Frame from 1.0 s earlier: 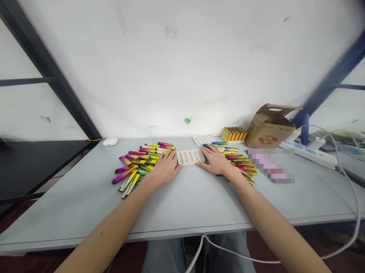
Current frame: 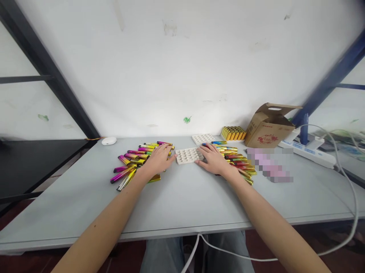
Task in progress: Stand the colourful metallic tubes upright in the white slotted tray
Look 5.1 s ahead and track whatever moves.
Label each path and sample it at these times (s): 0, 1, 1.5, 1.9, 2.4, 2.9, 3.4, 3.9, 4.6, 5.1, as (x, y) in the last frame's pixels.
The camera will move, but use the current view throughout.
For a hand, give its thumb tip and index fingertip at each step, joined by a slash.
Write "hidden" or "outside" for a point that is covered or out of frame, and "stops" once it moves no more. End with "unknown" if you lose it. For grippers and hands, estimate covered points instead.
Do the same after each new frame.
purple and gold metallic tube: (169, 147) (171, 147) (173, 149) (174, 149) (174, 148) (175, 147) (191, 153) (207, 148) stops
left hand: (176, 155)/(173, 148) (174, 152)/(173, 148) (173, 152)/(174, 148) (174, 153)/(175, 149) (172, 152)/(173, 146) (169, 148)/(173, 142) (191, 156)/(194, 147) (182, 159)/(181, 152) (181, 163)/(184, 157) (184, 166)/(179, 155)
right hand: (196, 161)/(197, 149) (193, 163)/(192, 154) (193, 164)/(192, 154) (193, 164)/(192, 154) (193, 164)/(192, 154) (193, 164)/(192, 154) (191, 158)/(188, 147) (199, 146)/(196, 146) (209, 139)/(212, 153) (209, 138)/(210, 153)

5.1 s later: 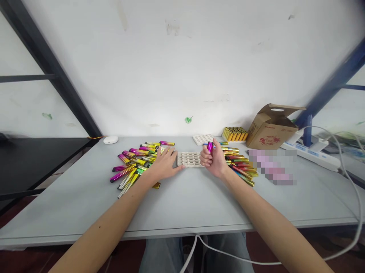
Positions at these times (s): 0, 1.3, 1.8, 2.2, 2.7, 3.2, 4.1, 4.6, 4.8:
purple and gold metallic tube: (210, 150) (182, 149) (182, 149) (178, 149) stops
purple and gold metallic tube: (167, 143) (167, 143) (167, 143) (167, 143) (167, 143) (167, 143) (176, 147) (186, 149) (187, 149)
left hand: (184, 166)/(180, 155) (183, 164)/(180, 160) (182, 164)/(181, 159) (181, 164)/(179, 161) (167, 150)/(168, 150) (169, 149)/(172, 144) (171, 150)/(179, 151) (177, 162)/(175, 154) (180, 169)/(176, 155)
right hand: (210, 138)/(211, 154) (181, 149)/(181, 140) (182, 151)/(182, 140) (188, 168)/(186, 155) (185, 168)/(183, 154) (184, 168)/(182, 155) (181, 156)/(179, 149) (188, 153)/(184, 148) (188, 154)/(185, 155)

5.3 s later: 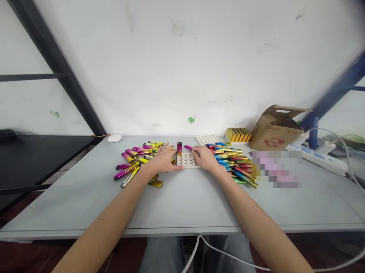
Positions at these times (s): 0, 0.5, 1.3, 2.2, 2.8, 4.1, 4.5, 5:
purple and gold metallic tube: (191, 149) (195, 143) (206, 138) (208, 146) (208, 148) (208, 148) (206, 149) (196, 146)
right hand: (193, 151)/(190, 153) (197, 147)/(194, 145) (203, 140)/(203, 138) (211, 133)/(209, 145) (207, 136)/(210, 150) (208, 137)/(206, 148) (206, 139)/(202, 148) (195, 141)/(192, 142)

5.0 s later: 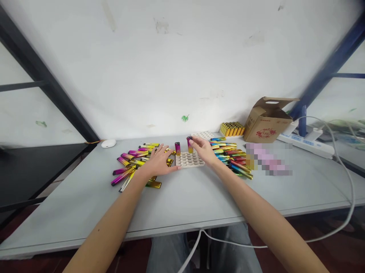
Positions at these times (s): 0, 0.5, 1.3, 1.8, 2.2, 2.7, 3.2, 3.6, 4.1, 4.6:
purple and gold metallic tube: (190, 145) (185, 148) stops
purple and gold metallic tube: hidden hidden hidden hidden (155, 149) (180, 145) (190, 140) (202, 140) (198, 143) (200, 146)
left hand: (181, 168)/(174, 151) (167, 146)/(162, 138) (150, 153)/(153, 151) (154, 154)/(159, 147) (155, 150)/(160, 148) (177, 150)/(181, 139) (185, 155)/(183, 139) (177, 149)/(173, 135) (181, 156)/(180, 141) (184, 160)/(184, 143)
right hand: (189, 140)/(187, 140) (186, 147)/(183, 144) (185, 152)/(184, 146) (184, 154)/(183, 147) (185, 153)/(184, 147) (189, 139)/(182, 150) (191, 134)/(185, 143) (200, 133)/(196, 140) (201, 131)/(197, 141) (199, 134)/(199, 145)

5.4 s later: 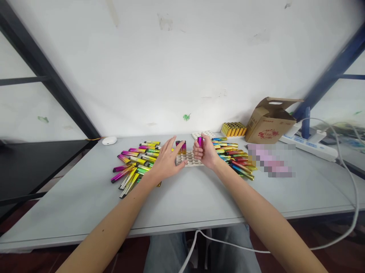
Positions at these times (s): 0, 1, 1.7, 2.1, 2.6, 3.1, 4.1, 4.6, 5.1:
purple and gold metallic tube: (200, 146) (191, 147) stops
purple and gold metallic tube: hidden hidden hidden hidden hidden hidden hidden (156, 144) (169, 142)
left hand: (185, 160)/(184, 143) (185, 165)/(181, 147) (170, 147)/(166, 147) (162, 147)/(161, 151) (153, 149)/(161, 148) (154, 149)/(161, 148) (157, 150)/(161, 149) (155, 140)/(158, 137) (167, 135)/(162, 127)
right hand: (199, 134)/(200, 146) (188, 145)/(187, 142) (190, 153)/(188, 150) (190, 153)/(190, 152) (190, 153)/(190, 152) (189, 152)/(191, 151) (190, 147)/(189, 149) (190, 147)/(191, 140) (182, 153)/(181, 142)

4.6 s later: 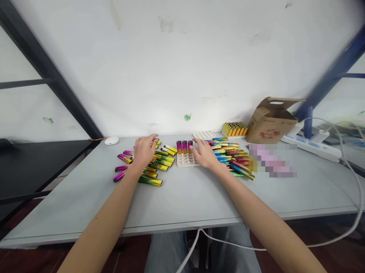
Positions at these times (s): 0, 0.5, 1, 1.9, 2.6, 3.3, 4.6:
purple and gold metallic tube: (157, 144) (170, 142) (183, 141) (203, 142) (206, 141) (202, 144) (200, 147)
left hand: (156, 140)/(159, 137) (167, 135)/(163, 127) (172, 140)/(169, 129) (177, 147)/(180, 142) (176, 147)/(175, 138) (177, 148)/(177, 141) (181, 161)/(176, 152)
right hand: (191, 146)/(192, 140) (182, 153)/(182, 142) (187, 143)/(187, 143) (205, 129)/(198, 135) (209, 131)/(208, 142) (207, 134)/(203, 140) (203, 133)/(202, 143)

